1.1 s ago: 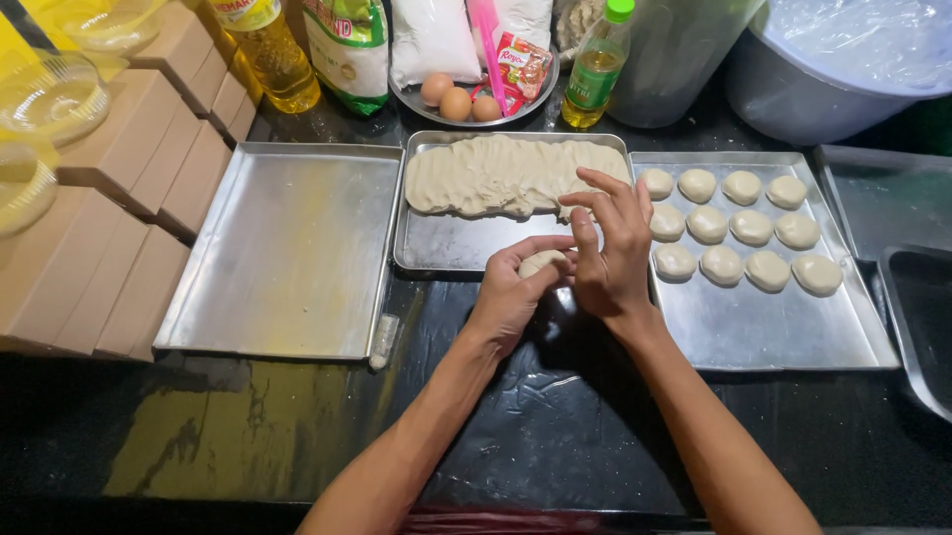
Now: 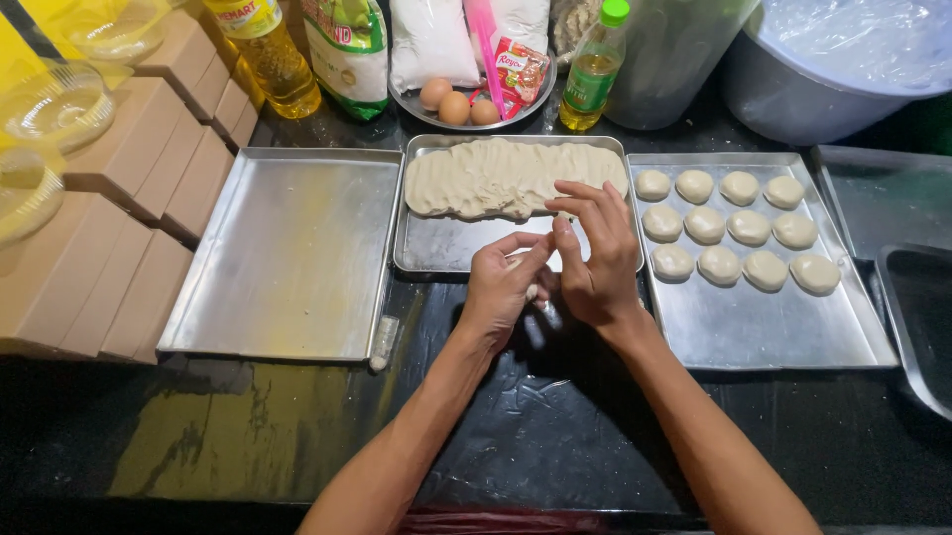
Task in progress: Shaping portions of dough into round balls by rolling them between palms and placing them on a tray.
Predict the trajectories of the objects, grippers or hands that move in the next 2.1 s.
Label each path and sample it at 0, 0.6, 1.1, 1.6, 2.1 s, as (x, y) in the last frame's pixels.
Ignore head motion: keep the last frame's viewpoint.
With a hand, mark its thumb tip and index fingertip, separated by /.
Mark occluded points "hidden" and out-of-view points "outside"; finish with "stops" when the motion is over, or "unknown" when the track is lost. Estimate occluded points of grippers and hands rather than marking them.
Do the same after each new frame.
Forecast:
small pale dough portion: (534, 282) (504, 285) (479, 288) hidden hidden
left hand: (549, 241)/(557, 244) (479, 215)/(500, 189) (420, 203)/(489, 197) (490, 213)/(569, 229) (408, 203)/(489, 181)
right hand: (562, 222)/(553, 207) (505, 257)/(505, 214) (476, 295)/(471, 268) (486, 304)/(484, 225) (468, 305)/(467, 231)

